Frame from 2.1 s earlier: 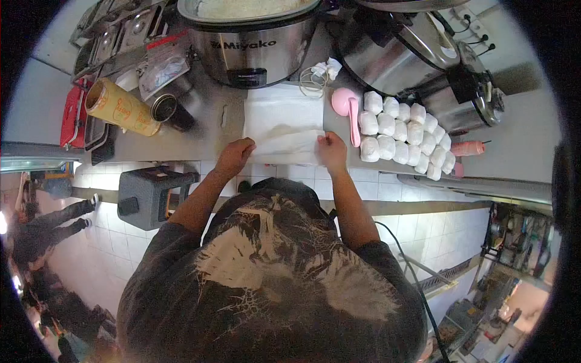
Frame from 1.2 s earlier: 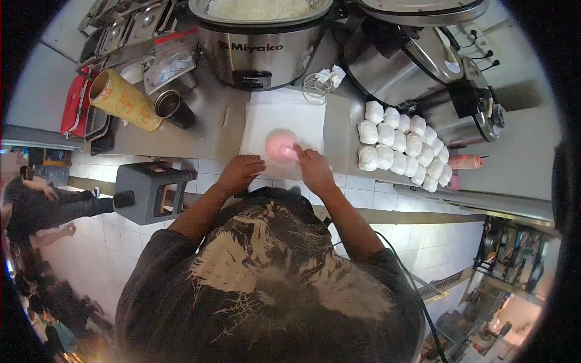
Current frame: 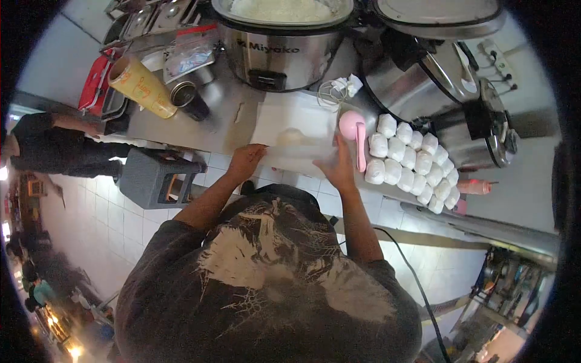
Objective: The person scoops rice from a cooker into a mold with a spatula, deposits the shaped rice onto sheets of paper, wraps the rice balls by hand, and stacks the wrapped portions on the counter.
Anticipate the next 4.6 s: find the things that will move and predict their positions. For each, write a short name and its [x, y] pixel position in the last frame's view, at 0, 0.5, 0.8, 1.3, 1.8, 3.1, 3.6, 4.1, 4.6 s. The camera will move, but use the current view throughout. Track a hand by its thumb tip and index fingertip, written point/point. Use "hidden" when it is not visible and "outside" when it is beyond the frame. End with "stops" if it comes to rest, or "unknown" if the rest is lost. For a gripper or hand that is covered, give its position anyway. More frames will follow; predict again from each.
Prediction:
left hand: [264, 150]/[264, 148] [266, 145]/[265, 142] [261, 141]/[259, 142] [259, 140]/[257, 141] [264, 116]/[265, 111] [287, 166]/[283, 142] [278, 164]/[277, 144] [279, 138]/[276, 132] [270, 157]/[276, 146]
right hand: [319, 160]/[336, 138] [327, 147]/[331, 150] [328, 146]/[333, 143] [289, 165]/[287, 147] [288, 166]/[289, 147] [295, 164]/[305, 140] [290, 170]/[306, 142] [304, 136]/[308, 131] [310, 155]/[305, 145]

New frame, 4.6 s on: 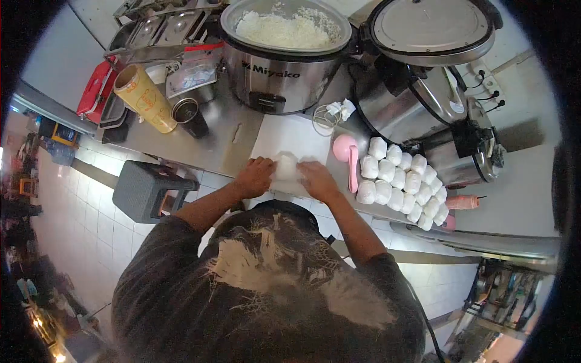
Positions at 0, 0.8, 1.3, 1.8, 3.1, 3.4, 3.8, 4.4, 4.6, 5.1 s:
pink rice mold scoop: [345, 149] [345, 149] [345, 149] [345, 149] [345, 149] [345, 150] outside [315, 37] [292, 40] [281, 28]
white rice spatula: hidden hidden hidden hidden [244, 38] [244, 38] [238, 23] outside [215, 1] [210, 7]
white paper wrapper with rice ball: [286, 168] [287, 167] [291, 201] [358, 218] [415, 157] [411, 157] hidden hidden hidden hidden
left hand: [267, 178]/[272, 167] [270, 173]/[273, 160] [278, 201]/[282, 192] [338, 219]/[345, 206] [306, 193]/[305, 183] [282, 52]/[289, 47] [238, 42]/[248, 43] [221, 24]/[222, 20] [219, 29]/[217, 23] [216, 33]/[216, 27]
right hand: [305, 176]/[300, 166] [295, 173]/[296, 162] [300, 205]/[307, 191] [362, 220]/[351, 204] [395, 154]/[405, 147] [350, 168]/[358, 155] [353, 18]/outside [312, 46]/[313, 36] [296, 51]/[295, 39] [297, 34]/[295, 31]

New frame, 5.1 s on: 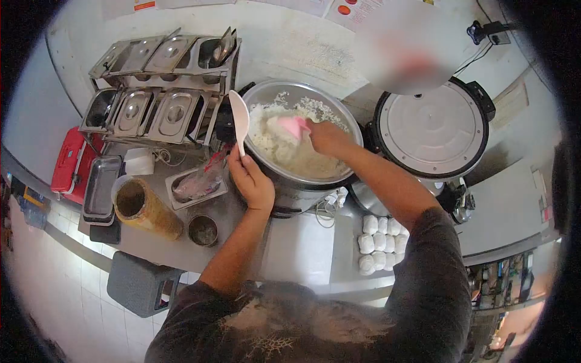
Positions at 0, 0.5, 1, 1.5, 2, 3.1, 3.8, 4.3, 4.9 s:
pink rice mold scoop: [290, 127] [279, 159] [285, 157] [338, 145] [376, 170] [383, 170] [384, 172] [396, 182] [359, 261]
white rice spatula: [240, 121] [243, 121] [247, 122] [316, 139] [361, 155] [343, 144] [332, 138] [319, 130] hidden
left hand: [247, 156]/[240, 144] [249, 157]/[238, 146] [251, 156]/[241, 144] [280, 166]/[283, 145] [336, 177]/[335, 164] [315, 156]/[320, 136] [307, 157]/[317, 134] [296, 156]/[297, 132] [297, 228]/[300, 215]
right hand: [310, 139]/[306, 133] [298, 167]/[299, 163] [309, 162]/[297, 154] [348, 153]/[349, 163] [357, 175]/[353, 176] [354, 173]/[348, 173] [351, 173]/[344, 171] [357, 181]/[347, 174] [335, 253]/[334, 238]

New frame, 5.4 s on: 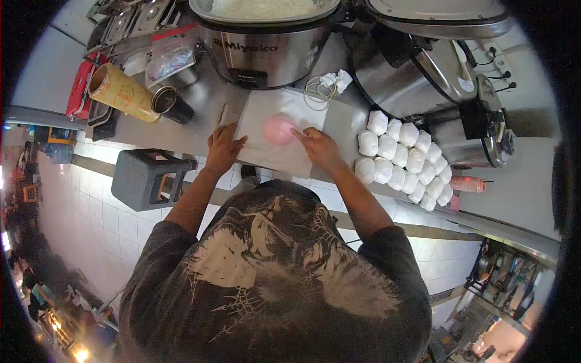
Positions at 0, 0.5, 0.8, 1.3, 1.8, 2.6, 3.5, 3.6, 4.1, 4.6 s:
pink rice mold scoop: [280, 130] [351, 118] [331, 117] [292, 134] [272, 127] [357, 112] stops
left hand: [239, 147]/[245, 138] [243, 147]/[246, 136] [242, 158]/[252, 146] [249, 161]/[256, 151] [254, 161]/[260, 153] [240, 153]/[244, 148] [242, 158]/[244, 155] [241, 161]/[242, 158] [246, 139]/[242, 139] [253, 111]/[253, 99]
right hand: [308, 146]/[292, 133] [349, 145]/[359, 124] [339, 147]/[349, 127] [316, 153]/[314, 132] [290, 151]/[290, 128] [306, 167]/[303, 155] [297, 180]/[299, 168] [303, 179]/[305, 170] [312, 151]/[318, 150] [273, 166]/[273, 150]

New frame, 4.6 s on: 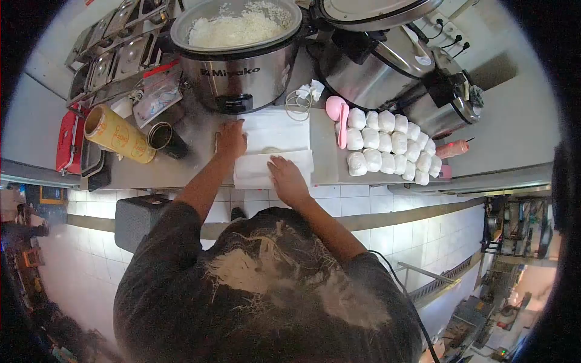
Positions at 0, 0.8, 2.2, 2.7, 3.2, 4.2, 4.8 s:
white paper wrapper with rice ball: [272, 154] [263, 164] [273, 161] [273, 166] [273, 162] [282, 187] [292, 174]
left hand: [244, 133]/[241, 122] [243, 171]/[249, 162] [258, 160]/[257, 156] [258, 179]/[261, 165] [254, 173]/[257, 169] [276, 186]/[280, 174] [276, 184]/[278, 170]
right hand: [275, 179]/[271, 163] [283, 166]/[274, 156] [287, 158]/[289, 151] [292, 176]/[288, 167] [291, 171]/[286, 167] [297, 186]/[296, 171] [290, 179]/[289, 161]

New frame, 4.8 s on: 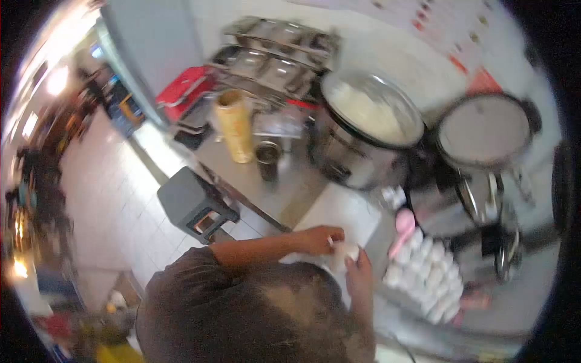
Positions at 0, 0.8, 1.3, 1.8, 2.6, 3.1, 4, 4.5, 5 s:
pink rice mold scoop: [405, 223] [405, 223] [405, 223] [405, 223] [405, 223] [420, 168] [374, 117] [372, 119] [357, 129]
white rice spatula: hidden hidden hidden hidden hidden [360, 140] [360, 140] [367, 145] [342, 98]
white paper wrapper with rice ball: [345, 254] [356, 251] [383, 282] [422, 298] [425, 241] hidden hidden hidden hidden
left hand: [331, 253]/[339, 244] [346, 258]/[350, 246] [381, 289]/[378, 278] [368, 291]/[362, 287] [325, 250]/[324, 248] [359, 106]/[359, 102] [342, 120]/[351, 128] [373, 137]/[381, 145] [335, 85]/[339, 84]
right hand: [345, 256]/[351, 243] [354, 254]/[369, 241] [379, 290]/[391, 272] [419, 303]/[429, 299] [414, 244]/[426, 238] [428, 185]/[438, 169] [381, 112]/[383, 114] [385, 126]/[388, 128] [368, 132]/[373, 133]

